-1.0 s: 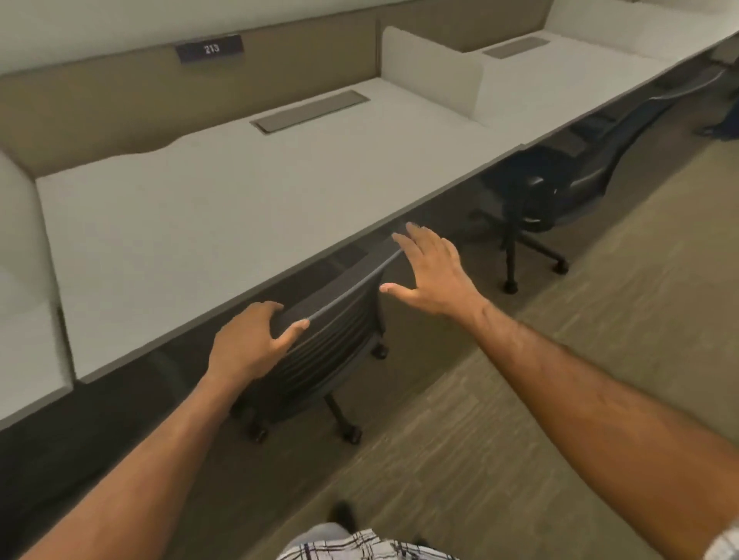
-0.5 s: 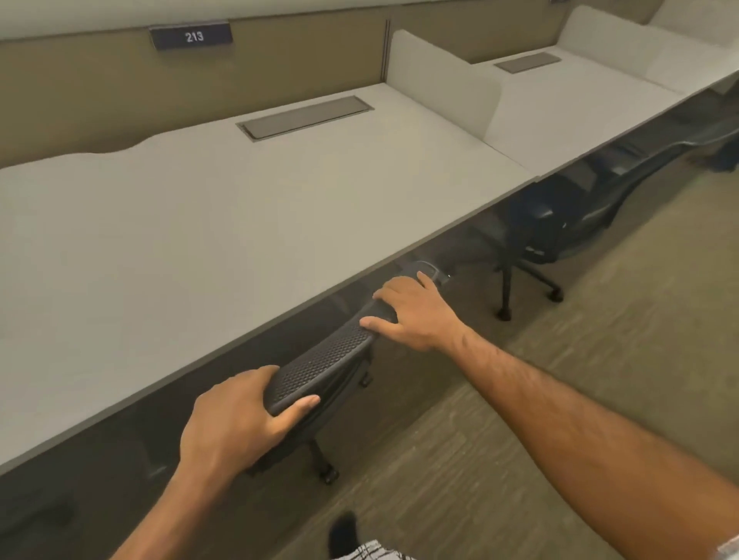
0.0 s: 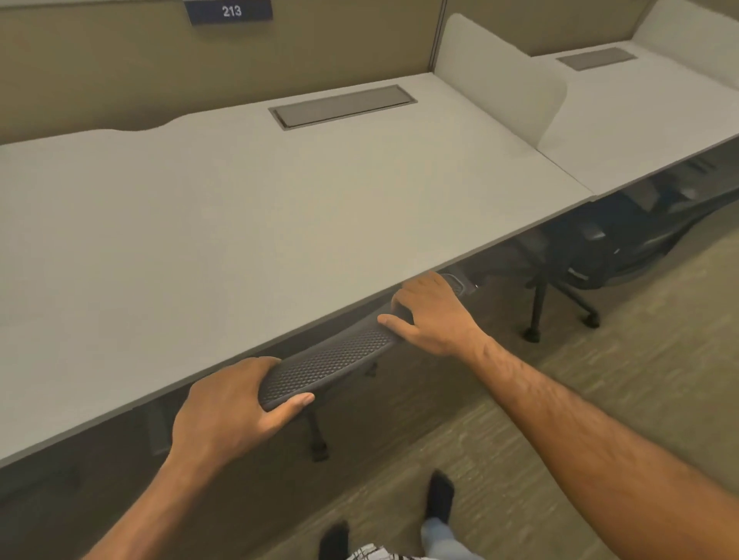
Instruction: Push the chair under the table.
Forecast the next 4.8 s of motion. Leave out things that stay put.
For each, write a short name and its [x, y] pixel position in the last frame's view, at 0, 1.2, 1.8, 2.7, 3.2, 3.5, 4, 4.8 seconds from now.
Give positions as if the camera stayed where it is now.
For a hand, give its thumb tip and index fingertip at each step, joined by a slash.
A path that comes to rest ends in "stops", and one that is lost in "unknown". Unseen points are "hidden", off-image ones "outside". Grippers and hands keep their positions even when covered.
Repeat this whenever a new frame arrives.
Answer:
black mesh-back office chair: [341, 364] [380, 334] [458, 296] stops
left hand: [312, 393]/[287, 360] [417, 311]/[376, 298] [425, 320]/[376, 276] [624, 407]/[577, 331] outside/[712, 363] outside outside outside
right hand: [380, 314]/[400, 314] [457, 260]/[475, 267] [471, 265]/[464, 239] [699, 409]/[687, 349] outside outside outside outside

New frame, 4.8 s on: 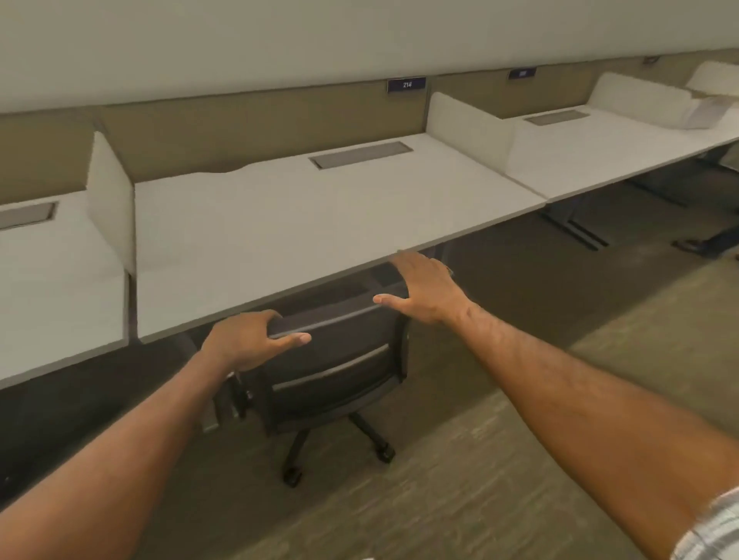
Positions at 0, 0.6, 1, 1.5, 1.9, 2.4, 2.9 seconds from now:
black mesh-back office chair: [333, 358] [334, 363] [345, 377] [378, 364] [385, 334] [386, 307] [388, 300]
left hand: [309, 335]/[282, 319] [326, 316]/[304, 303] [364, 330]/[329, 314] [433, 302]/[390, 297] [431, 260]/[398, 260] [427, 224]/[395, 230] [426, 218]/[396, 224]
right hand: [373, 294]/[388, 254] [402, 266]/[425, 280] [436, 279]/[458, 288] [484, 255]/[495, 266] [481, 226]/[491, 238] [472, 200]/[478, 215] [471, 194]/[472, 208]

